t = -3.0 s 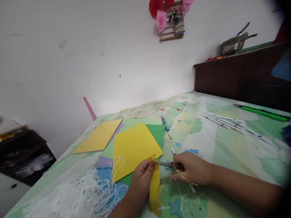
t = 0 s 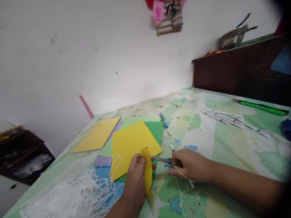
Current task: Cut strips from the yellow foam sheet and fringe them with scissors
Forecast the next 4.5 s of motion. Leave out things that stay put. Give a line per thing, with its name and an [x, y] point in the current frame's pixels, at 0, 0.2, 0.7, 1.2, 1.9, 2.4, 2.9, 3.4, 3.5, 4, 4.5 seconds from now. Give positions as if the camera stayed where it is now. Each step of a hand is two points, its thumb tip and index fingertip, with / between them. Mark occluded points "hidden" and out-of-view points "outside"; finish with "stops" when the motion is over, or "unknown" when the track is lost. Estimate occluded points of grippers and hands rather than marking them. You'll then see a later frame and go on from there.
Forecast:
yellow fringed foam strip: [148, 174] [148, 174] [152, 176] [153, 175] [153, 175] [154, 175] [153, 175] [151, 176] [152, 176] [154, 177] [157, 177]
left hand: [145, 156]/[145, 158] [144, 155]/[143, 156] [149, 158]/[150, 160] [151, 157]/[151, 160] [152, 158]/[150, 161] [153, 158]/[152, 162] [152, 157]/[150, 162] [148, 157]/[147, 159] [149, 157]/[148, 160] [151, 160]/[151, 161] [153, 162]/[156, 166]

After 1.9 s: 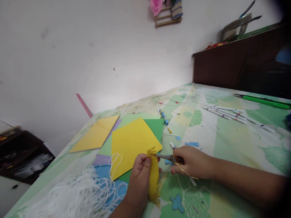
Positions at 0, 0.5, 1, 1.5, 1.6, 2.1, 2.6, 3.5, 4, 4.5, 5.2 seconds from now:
yellow fringed foam strip: [154, 174] [154, 174] [154, 175] [152, 175] [153, 175] [155, 176] [157, 176] [157, 176] [157, 178] [157, 179] [155, 176]
left hand: [152, 156]/[151, 159] [154, 157]/[152, 160] [153, 156]/[151, 160] [149, 155]/[148, 158] [149, 156]/[149, 159] [152, 159]/[152, 160] [154, 161]/[156, 165] [155, 160]/[157, 168] [153, 162]/[157, 169] [154, 163]/[156, 169] [153, 160]/[154, 165]

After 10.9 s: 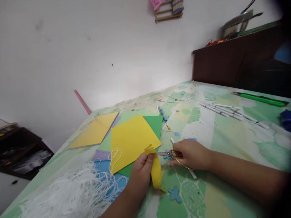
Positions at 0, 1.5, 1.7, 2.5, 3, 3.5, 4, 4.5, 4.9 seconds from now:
left hand: [154, 154]/[157, 156] [152, 152]/[152, 157] [152, 152]/[151, 157] [151, 152]/[151, 157] [152, 153]/[152, 155] [152, 153]/[152, 155] [152, 153]/[152, 156] [153, 153]/[154, 152] [152, 153]/[154, 153]

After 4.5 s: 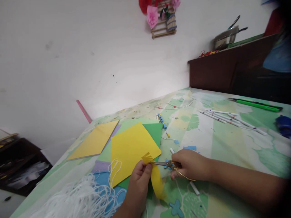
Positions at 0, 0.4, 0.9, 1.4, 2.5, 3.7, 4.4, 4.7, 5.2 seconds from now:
yellow fringed foam strip: [156, 176] [154, 178] [150, 174] [154, 174] [150, 174] [151, 173] [153, 170] stops
left hand: [151, 163]/[153, 162] [151, 164]/[154, 163] [146, 162]/[149, 164] [149, 164]/[151, 167] [147, 162]/[149, 159] stops

